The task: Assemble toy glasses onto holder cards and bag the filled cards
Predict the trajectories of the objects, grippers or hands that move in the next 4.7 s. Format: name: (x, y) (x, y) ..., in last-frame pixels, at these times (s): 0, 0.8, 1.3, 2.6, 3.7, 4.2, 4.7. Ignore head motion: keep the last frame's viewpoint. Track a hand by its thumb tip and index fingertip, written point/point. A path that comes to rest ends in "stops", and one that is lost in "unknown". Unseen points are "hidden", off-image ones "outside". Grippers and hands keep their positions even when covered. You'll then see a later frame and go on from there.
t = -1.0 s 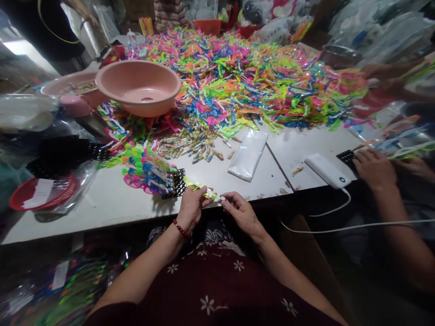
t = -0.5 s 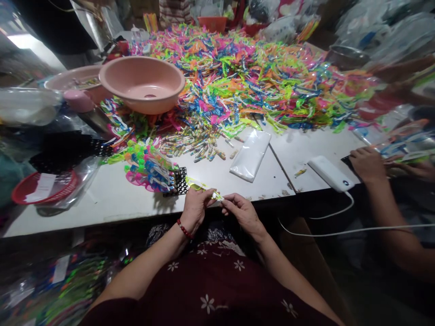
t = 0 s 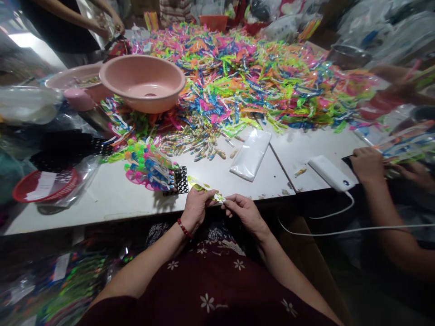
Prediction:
yellow-green toy glasses: (207, 190) (207, 190) (207, 186) (181, 162) hidden hidden hidden
left hand: (219, 190)/(212, 188) (220, 193)/(214, 190) (223, 192)/(219, 193) (128, 194)/(127, 187) outside outside unknown
right hand: (225, 201)/(223, 202) (224, 204)/(223, 206) (224, 202)/(221, 199) (179, 175)/(178, 174) unknown

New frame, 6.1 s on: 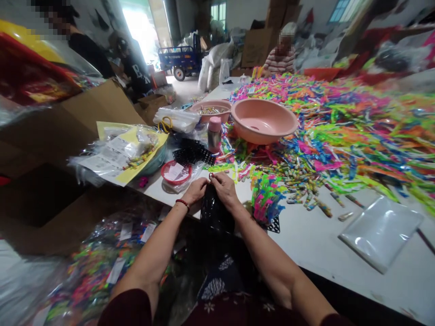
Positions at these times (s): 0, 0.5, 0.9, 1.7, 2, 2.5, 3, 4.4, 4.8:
glossy black pouch: (216, 207) (215, 209) (214, 205) (210, 201) (210, 198) (209, 200) (216, 199) (219, 195) (220, 194)
black smartphone: hidden hidden hidden hidden (209, 203) (210, 208) (213, 205) (216, 197) (217, 194)
left hand: (207, 185)/(209, 186) (205, 184)/(208, 187) (210, 180)/(212, 180) (203, 186)/(208, 187) (205, 203)/(201, 205) (202, 213)/(199, 203) (210, 200)/(214, 197) (212, 205)/(210, 191) (215, 203)/(211, 192)
right hand: (211, 177)/(209, 181) (217, 177)/(215, 178) (214, 169)/(212, 172) (219, 221)/(214, 211) (213, 208)/(217, 209) (222, 211)/(225, 213) (224, 208)/(225, 208) (206, 221)/(201, 214) (199, 229)/(193, 218)

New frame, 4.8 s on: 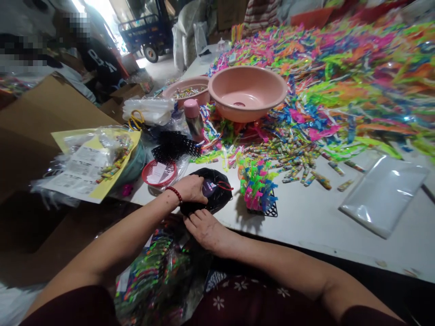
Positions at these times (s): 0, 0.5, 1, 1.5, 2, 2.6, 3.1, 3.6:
glossy black pouch: (209, 188) (207, 180) stops
black smartphone: (207, 188) (196, 193) (190, 243) (187, 264) (194, 272) (195, 265) (197, 260) (193, 261)
left hand: (205, 198)/(201, 186) (193, 207)/(184, 194) (164, 244)/(183, 230) (162, 249)/(208, 248) (165, 259)/(214, 256) (164, 250)/(213, 246) (163, 249)/(210, 240) (159, 250)/(207, 243)
right hand: (192, 230)/(184, 219) (207, 209)/(200, 202) (201, 207)/(201, 211) (198, 263)/(190, 233) (208, 271)/(201, 254) (222, 310)/(205, 244) (215, 302)/(203, 244) (219, 310)/(205, 237)

